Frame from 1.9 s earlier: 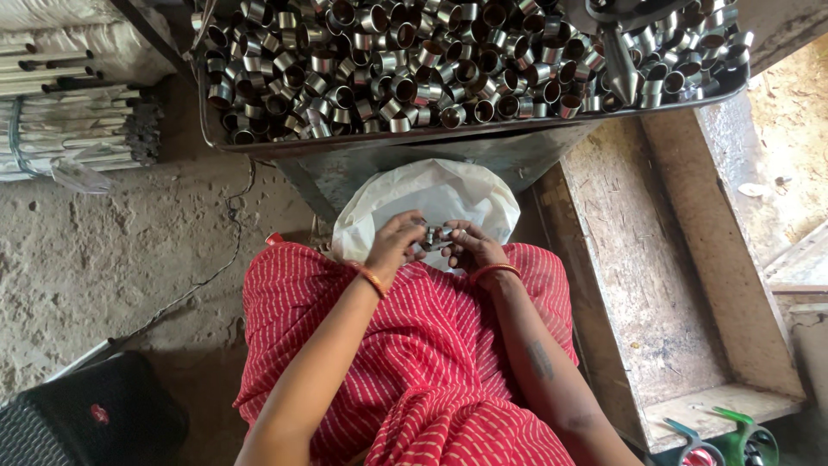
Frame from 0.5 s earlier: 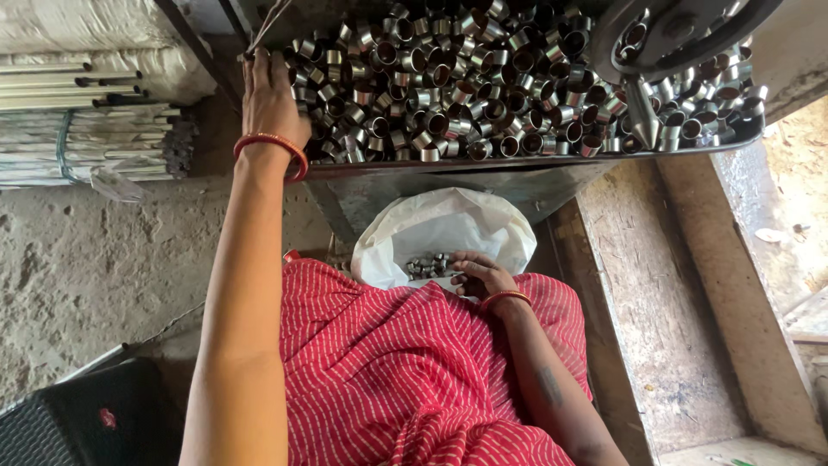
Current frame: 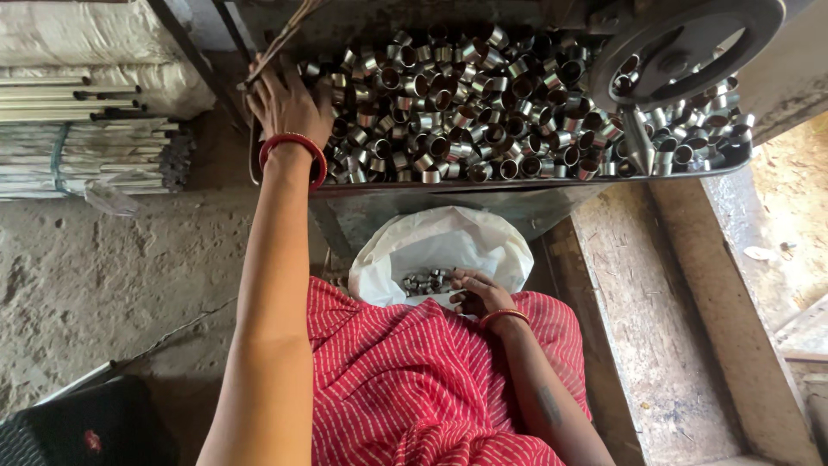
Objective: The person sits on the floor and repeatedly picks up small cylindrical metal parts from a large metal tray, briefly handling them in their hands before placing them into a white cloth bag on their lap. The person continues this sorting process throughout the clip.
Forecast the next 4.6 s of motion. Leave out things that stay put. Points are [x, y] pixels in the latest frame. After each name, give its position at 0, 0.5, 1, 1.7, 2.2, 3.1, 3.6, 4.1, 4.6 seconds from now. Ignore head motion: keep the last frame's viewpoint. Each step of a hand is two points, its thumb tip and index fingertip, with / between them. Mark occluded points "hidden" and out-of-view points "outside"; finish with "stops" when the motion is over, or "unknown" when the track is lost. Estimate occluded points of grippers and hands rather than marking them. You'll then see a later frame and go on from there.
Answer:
handful of shiny metal rings: hidden hidden [294, 112] [310, 105] [426, 221] [444, 289] [448, 291] [439, 289] [443, 318]
left hand: [320, 82]/[272, 53] [313, 76]/[265, 61] [324, 109]/[297, 96] [321, 90]/[304, 83] [403, 184]/[421, 193] [454, 283]/[451, 271] [444, 284]/[443, 261] [426, 305]/[426, 283] [448, 334]/[454, 317]
right hand: [465, 279]/[456, 274] [466, 278]/[455, 274] [466, 276]/[453, 275] [467, 274]/[454, 272] [475, 269]/[446, 272] [471, 277]/[448, 282] [473, 276]/[450, 276] [487, 267]/[465, 263] [481, 245]/[458, 244]

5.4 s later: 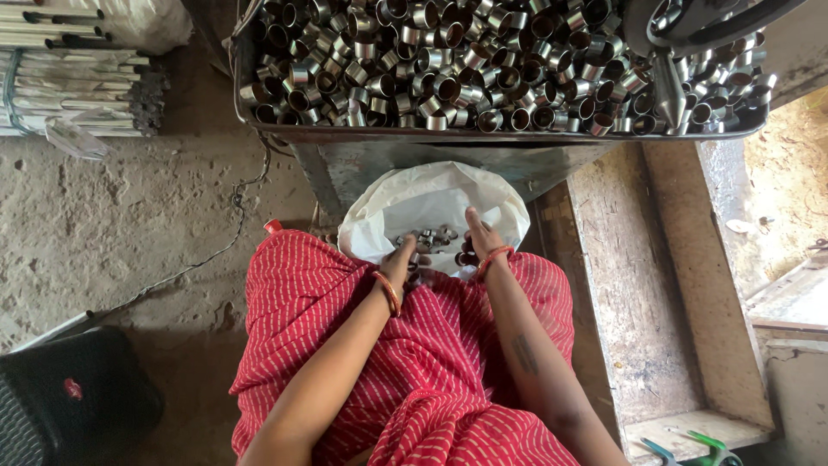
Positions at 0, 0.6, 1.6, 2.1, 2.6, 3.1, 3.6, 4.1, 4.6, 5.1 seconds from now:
handful of shiny metal rings: hidden hidden [275, 66] [229, 42] [425, 240] [437, 249] [438, 252] [429, 237] hidden hidden
left hand: [409, 236]/[424, 248] [431, 208]/[438, 202] [315, 111]/[294, 47] [253, 40]/[236, 15] [423, 213]/[432, 213] [421, 231]/[427, 226] [431, 242]/[435, 234] [405, 229]/[411, 222] [389, 202]/[390, 194] [312, 115]/[284, 35]
right hand: [469, 209]/[461, 223] [466, 227]/[442, 233] [475, 220]/[453, 232] [477, 219]/[463, 232] [481, 222]/[458, 226] [466, 230]/[452, 226] [457, 239]/[438, 230] [462, 239]/[451, 223] [457, 230]/[445, 232] [456, 238]/[446, 238]

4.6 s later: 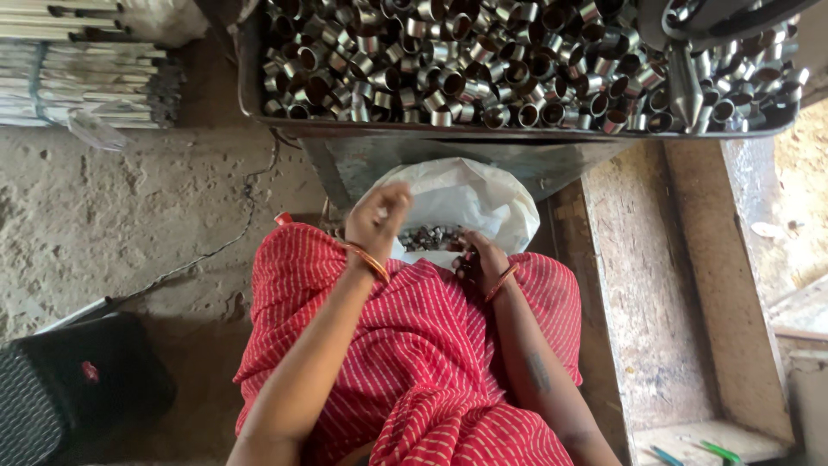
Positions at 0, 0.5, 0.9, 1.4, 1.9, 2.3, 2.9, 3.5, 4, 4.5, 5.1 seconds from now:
handful of shiny metal rings: hidden hidden [298, 69] [281, 54] [401, 210] [436, 239] [454, 237] hidden hidden hidden hidden
handful of shiny metal rings: hidden hidden hidden hidden hidden hidden hidden hidden hidden [304, 59] [339, 91]
left hand: [401, 201]/[402, 193] [327, 114]/[301, 34] [321, 93]/[295, 49] [279, 46]/[271, 23] [379, 187]/[408, 173] [421, 207]/[448, 213] [462, 202]/[447, 178] [398, 113]/[347, 44] [374, 121]/[347, 59] [304, 55]/[304, 39] [311, 64]/[316, 53]
right hand: [469, 231]/[456, 232] [467, 239]/[458, 239] [467, 240]/[457, 239] [469, 237]/[458, 238] [484, 228]/[464, 227] [491, 227]/[469, 221] [491, 239]/[486, 237] [479, 248]/[477, 234] [477, 249]/[472, 236] [477, 250]/[471, 239] [480, 227]/[451, 220]

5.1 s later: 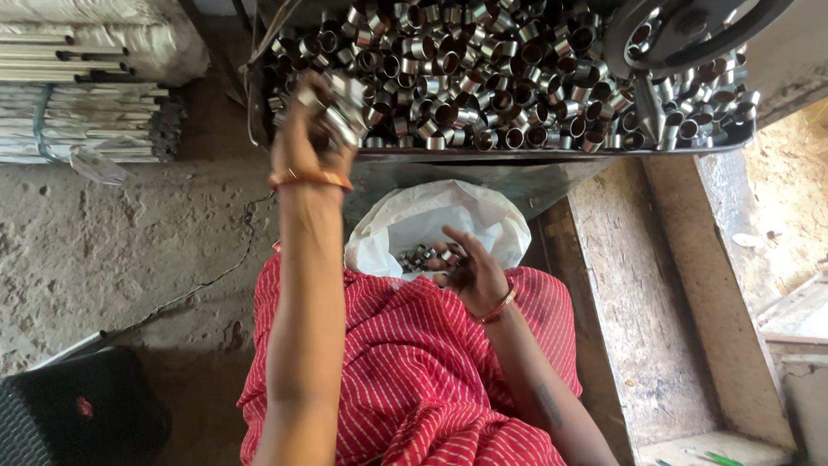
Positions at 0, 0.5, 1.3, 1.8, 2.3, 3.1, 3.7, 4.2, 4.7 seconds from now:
handful of shiny metal rings: [336, 110] [458, 251] [440, 257] [450, 254] [449, 254] [443, 248] hidden hidden hidden
left hand: [310, 86]/[314, 76] [448, 234]/[459, 227] [420, 231]/[438, 229] [431, 229]/[441, 218] [434, 236]/[455, 233] [435, 238]/[435, 232] [449, 257]/[456, 240] [356, 116]/[325, 81] [343, 119]/[309, 80]
right hand: [473, 235]/[446, 230] [481, 226]/[449, 238] [470, 260]/[457, 256] [497, 253]/[472, 254] [482, 235]/[471, 241] [516, 227]/[467, 225] [484, 227]/[476, 223] [637, 136]/[683, 116] [616, 177]/[634, 171]

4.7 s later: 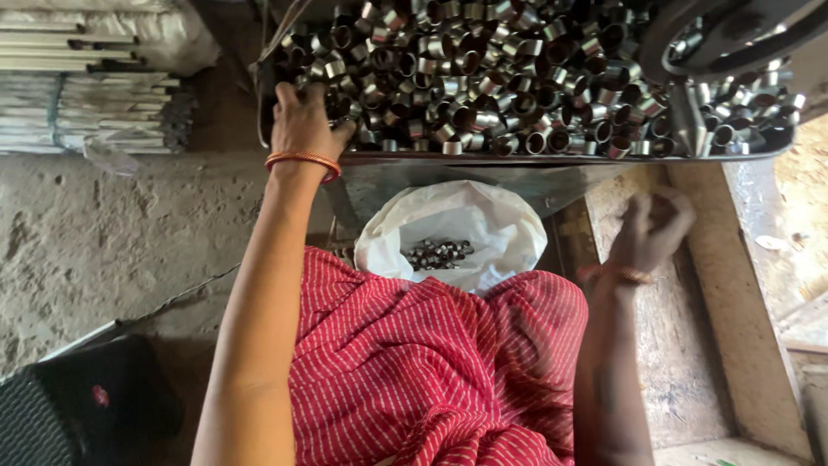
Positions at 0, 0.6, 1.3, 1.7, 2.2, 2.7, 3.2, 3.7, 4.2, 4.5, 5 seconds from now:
handful of shiny metal rings: [318, 107] [314, 113] [481, 301] [472, 311] [480, 314] [484, 290] hidden hidden hidden hidden hidden
handful of shiny metal rings: hidden hidden hidden hidden [292, 92] [393, 197] [451, 255] hidden hidden hidden hidden
left hand: [354, 130]/[320, 89] [314, 109]/[312, 96] [452, 275]/[455, 263] [327, 137]/[300, 89] [319, 133]/[298, 92] [374, 172]/[384, 171] [432, 231]/[448, 242] [443, 251]/[439, 247] [457, 202]/[442, 203] [360, 68]/[308, 20] [350, 89]/[313, 40]
right hand: [640, 197]/[659, 190] [517, 278]/[504, 278] [483, 295]/[479, 285] [475, 303]/[467, 291] [481, 298]/[469, 290] [510, 273]/[487, 275] [510, 244]/[492, 223] [501, 258]/[485, 250] [489, 258]/[475, 253] [487, 259]/[475, 254] [481, 258]/[471, 254]

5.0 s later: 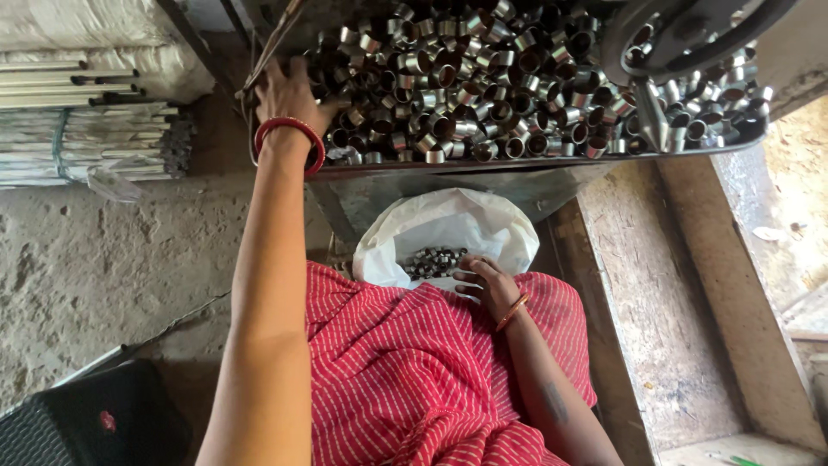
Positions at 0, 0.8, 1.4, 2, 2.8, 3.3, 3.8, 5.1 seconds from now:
handful of shiny metal rings: [305, 88] [299, 99] [440, 265] [450, 261] hidden hidden hidden hidden
handful of shiny metal rings: hidden hidden hidden hidden [299, 126] [281, 94] [356, 151] [445, 262]
left hand: [338, 107]/[302, 64] [325, 114]/[304, 89] [431, 248]/[444, 242] [454, 237]/[448, 239] [329, 163]/[303, 111] [286, 103]/[280, 82] [352, 144]/[354, 137] [441, 271]/[445, 251]
right hand: [476, 262]/[467, 259] [482, 256]/[467, 255] [493, 258]/[470, 250] [496, 257]/[472, 245] [486, 257]/[465, 255] [486, 257]/[465, 257] [493, 252]/[470, 253] [493, 260]/[471, 246]

